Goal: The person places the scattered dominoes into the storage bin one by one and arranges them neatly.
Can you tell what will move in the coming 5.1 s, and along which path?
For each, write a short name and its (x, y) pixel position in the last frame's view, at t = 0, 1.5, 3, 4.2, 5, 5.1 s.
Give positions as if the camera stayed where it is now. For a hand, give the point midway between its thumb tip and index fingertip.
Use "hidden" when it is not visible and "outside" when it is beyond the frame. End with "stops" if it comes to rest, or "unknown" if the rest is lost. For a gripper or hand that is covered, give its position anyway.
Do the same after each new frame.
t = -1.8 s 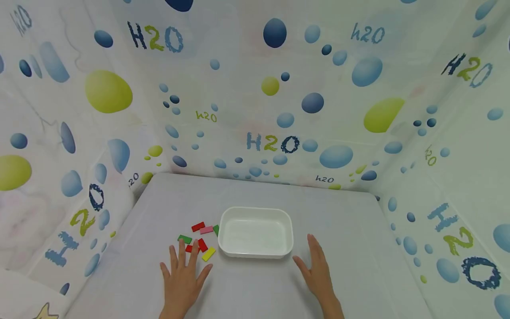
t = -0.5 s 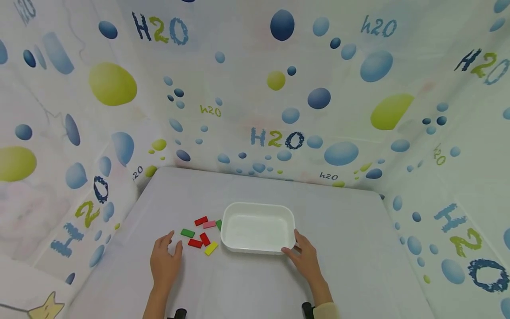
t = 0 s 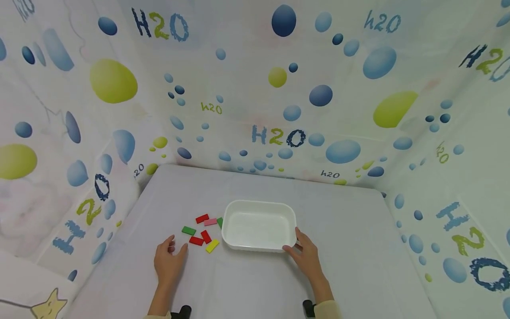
red domino: (196, 241) (196, 240) (192, 232) (237, 215) (263, 216) (265, 216)
left hand: (174, 240) (188, 240) (186, 232) (232, 214) (256, 214) (258, 215)

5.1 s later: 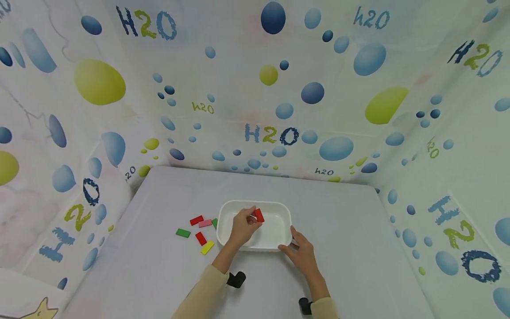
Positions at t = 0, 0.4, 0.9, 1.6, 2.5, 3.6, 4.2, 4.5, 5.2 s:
red domino: (259, 215) (268, 216) (274, 220) (276, 224) stops
left hand: (253, 215) (262, 216) (268, 219) (270, 224) (271, 231) (268, 219) (226, 210) (188, 208) (166, 223)

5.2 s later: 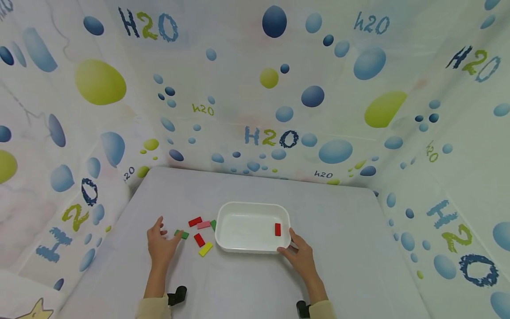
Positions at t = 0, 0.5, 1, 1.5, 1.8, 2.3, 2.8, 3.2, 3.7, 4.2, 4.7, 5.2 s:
green domino: (182, 234) (182, 234) (182, 234) (182, 234) (181, 234) (180, 233) (177, 233) (179, 230) (192, 215) (221, 210) (240, 210) (253, 212)
left hand: (165, 224) (170, 229) (171, 232) (173, 233) (174, 233) (172, 233) (169, 233) (171, 230) (186, 215) (214, 210) (234, 209) (246, 211)

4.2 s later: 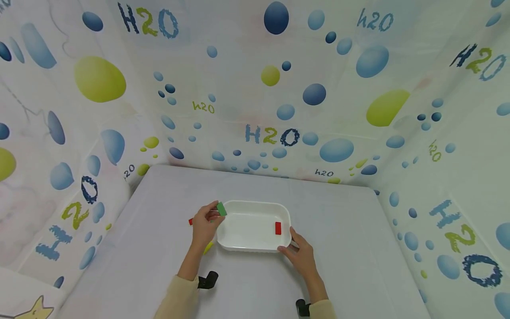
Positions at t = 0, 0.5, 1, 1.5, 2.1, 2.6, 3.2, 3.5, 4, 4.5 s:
green domino: (222, 209) (241, 209) (254, 211) (263, 218) (269, 221) (273, 223) stops
left hand: (214, 209) (234, 208) (247, 210) (256, 217) (263, 220) stops

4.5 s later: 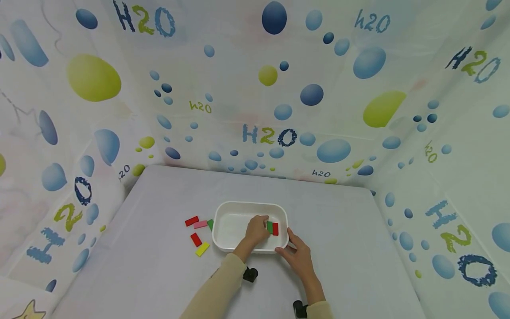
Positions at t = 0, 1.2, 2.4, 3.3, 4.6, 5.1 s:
left hand: (262, 225) (243, 205) (176, 234) (186, 237) stops

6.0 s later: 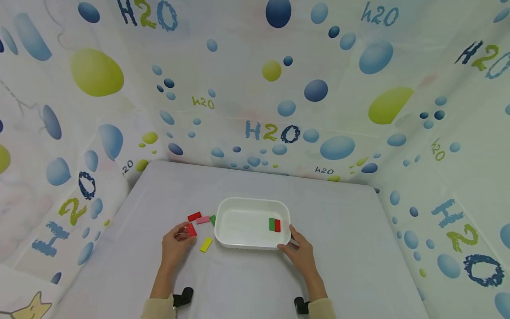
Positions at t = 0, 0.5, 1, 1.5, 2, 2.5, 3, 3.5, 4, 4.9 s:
red domino: (191, 229) (195, 224) (225, 214) (252, 214) (263, 217) (266, 221) stops
left hand: (185, 228) (191, 222) (219, 214) (246, 215) (257, 216) (259, 221) (260, 224) (260, 223) (258, 218) (223, 207)

